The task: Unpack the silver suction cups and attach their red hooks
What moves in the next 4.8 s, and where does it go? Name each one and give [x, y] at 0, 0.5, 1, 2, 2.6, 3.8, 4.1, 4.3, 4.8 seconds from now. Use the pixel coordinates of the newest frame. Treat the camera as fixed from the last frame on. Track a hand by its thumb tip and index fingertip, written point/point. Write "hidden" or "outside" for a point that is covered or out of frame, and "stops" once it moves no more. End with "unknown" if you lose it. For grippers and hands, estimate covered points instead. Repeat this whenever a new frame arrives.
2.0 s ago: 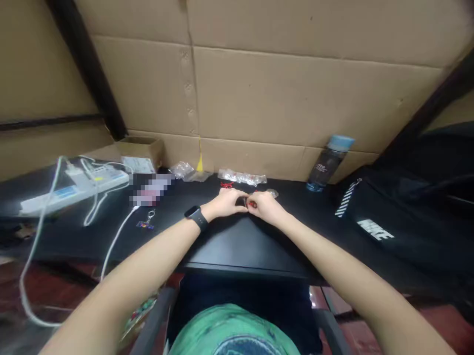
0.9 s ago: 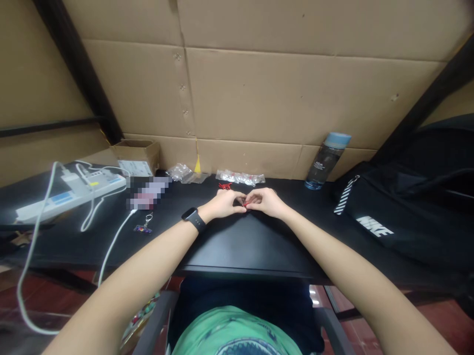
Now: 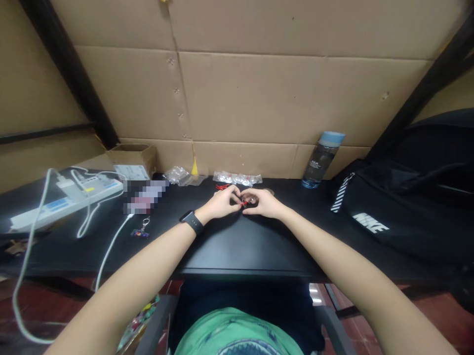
silver suction cup: [250, 200] [251, 201] [249, 200] [249, 202] [250, 201] [240, 193] [243, 199] stops
red hook: [244, 205] [245, 202] hidden hidden hidden [239, 193] [239, 200] [239, 202] [242, 202]
left hand: [241, 208]/[240, 198] [239, 202]/[235, 197] [238, 202]/[238, 197] [247, 213]/[251, 206] [238, 198]/[238, 203] [240, 192]/[240, 196] [238, 200]/[237, 202] stops
right hand: [245, 213]/[240, 196] [245, 213]/[244, 199] [250, 203]/[247, 202] unknown

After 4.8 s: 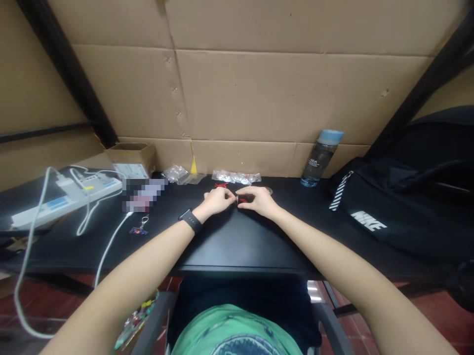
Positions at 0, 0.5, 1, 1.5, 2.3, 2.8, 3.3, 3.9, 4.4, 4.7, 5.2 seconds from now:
silver suction cup: [244, 199] [243, 198] [245, 198] [246, 197] [259, 188] [256, 191] [247, 199] [251, 200] [250, 202] [247, 201] [243, 203]
red hook: [241, 201] [240, 200] [238, 199] [239, 199] [256, 189] [253, 192] [248, 200] [252, 200] [248, 200] stops
small clear plastic bag: [176, 175] [176, 175] [176, 175] [195, 184] [231, 201] [237, 201] [237, 200] [242, 203] stops
left hand: [235, 199]/[235, 202] [235, 199]/[235, 201] [200, 188]/[197, 184] [189, 176]/[185, 169] [234, 212]/[246, 188] [225, 207]/[249, 188] [232, 206]/[243, 181] [238, 207]/[241, 196] stops
right hand: [239, 207]/[236, 194] [238, 207]/[235, 195] [240, 207]/[239, 194] [241, 206]/[239, 194] [256, 194]/[253, 183] [249, 197]/[246, 186] [244, 205]/[241, 196] [250, 207]/[244, 201] [249, 207]/[245, 203] [244, 208]/[239, 198] [248, 209]/[244, 199]

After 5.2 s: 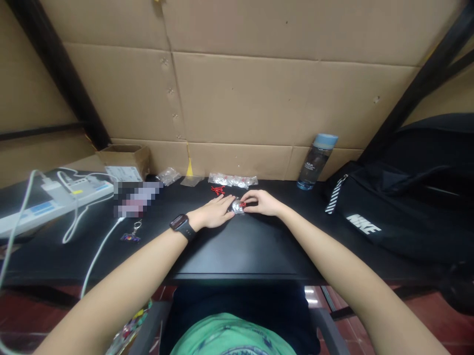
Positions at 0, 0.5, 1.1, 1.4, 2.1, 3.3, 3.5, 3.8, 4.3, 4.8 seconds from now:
red hook: [243, 205] [242, 205] [238, 201] [236, 203] [238, 203] [239, 203] [239, 201] [236, 203] [230, 202] [228, 202]
left hand: [236, 213]/[235, 198] [232, 215]/[233, 198] [231, 215]/[232, 198] [231, 215]/[231, 195] [221, 215]/[229, 202] [225, 207]/[227, 198] [227, 207]/[229, 198] [226, 209]/[232, 198] [227, 209]/[234, 200] [225, 206]/[231, 200]
right hand: [245, 212]/[241, 202] [244, 212]/[236, 205] [239, 208]/[239, 202] [241, 208]/[233, 206] [244, 208]/[237, 205] [245, 207]/[239, 206] [246, 206]/[239, 205] [248, 206]/[236, 203] [250, 207]/[231, 205] [249, 202]/[236, 202]

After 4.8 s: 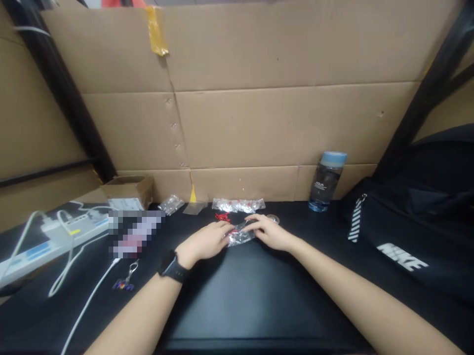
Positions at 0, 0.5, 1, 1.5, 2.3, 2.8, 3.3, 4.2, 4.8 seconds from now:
silver suction cup: [236, 236] [237, 240] [239, 244] [238, 244] [241, 246] [242, 248] [238, 246] [237, 234] [239, 234]
red hook: [233, 233] [235, 238] [238, 243] [240, 243] hidden hidden hidden [241, 234] [244, 230]
small clear plastic bag: [240, 235] [241, 237] [238, 237] [237, 237] [238, 243] [241, 248] [236, 246] [236, 237] [238, 235]
left hand: [230, 237]/[236, 229] [233, 242]/[240, 237] [236, 244]/[240, 241] [230, 237]/[231, 215] [236, 255]/[241, 238] [235, 261]/[242, 256] [231, 255]/[239, 249] [233, 228]/[238, 229] [242, 235]/[238, 231]
right hand: [256, 230]/[242, 231] [247, 242]/[246, 218] [249, 236]/[242, 236] [246, 237]/[245, 226] [248, 238]/[245, 240] [245, 249]/[248, 248] [246, 261]/[246, 246] [245, 233]/[240, 233] [244, 236]/[240, 223]

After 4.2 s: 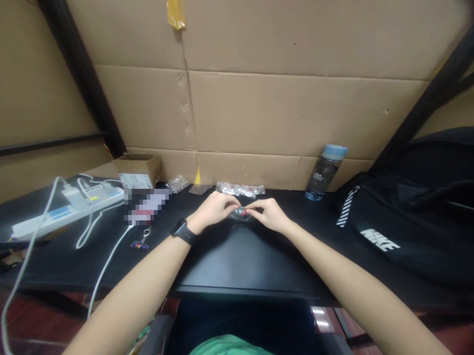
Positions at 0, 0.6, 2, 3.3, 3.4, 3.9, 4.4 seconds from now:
silver suction cup: [240, 212] [242, 212] [256, 190] hidden hidden hidden hidden
small clear plastic bag: [239, 214] [241, 213] [255, 190] hidden hidden hidden hidden
silver suction cup: [271, 204] [271, 204] [271, 204] [273, 205] [273, 205] [247, 215] [248, 216]
left hand: [237, 206]/[241, 208] [244, 213]/[241, 210] [207, 202]/[209, 195] [231, 208]/[234, 207] [231, 208]/[234, 207] [229, 208]/[232, 207] [220, 207]/[225, 199]
right hand: [248, 211]/[243, 211] [246, 214]/[243, 203] [256, 192]/[254, 188] [276, 210]/[272, 202] [275, 209]/[271, 201] [257, 218]/[250, 211] [273, 211]/[268, 204]

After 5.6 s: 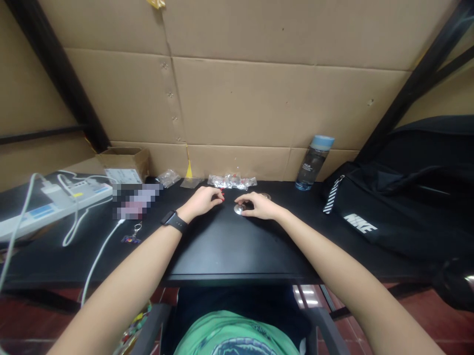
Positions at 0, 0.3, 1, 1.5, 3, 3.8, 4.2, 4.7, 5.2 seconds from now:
red hook: [221, 196] [221, 196] [227, 201] [229, 202] [238, 206] [239, 211] [238, 212] stops
left hand: [223, 200]/[223, 200] [223, 199]/[224, 197] [228, 205]/[228, 204] [230, 204]/[230, 203] [237, 218]/[236, 198] [236, 221]/[237, 210] [235, 220]/[236, 209] [235, 218]/[237, 208] [234, 216]/[235, 207]
right hand: [242, 214]/[236, 203] [243, 216]/[235, 202] [244, 206]/[242, 201] [248, 204]/[245, 203] [242, 210]/[235, 204] [240, 213]/[237, 211] [241, 213]/[237, 212] [240, 212]/[237, 213] [237, 211]/[235, 212]

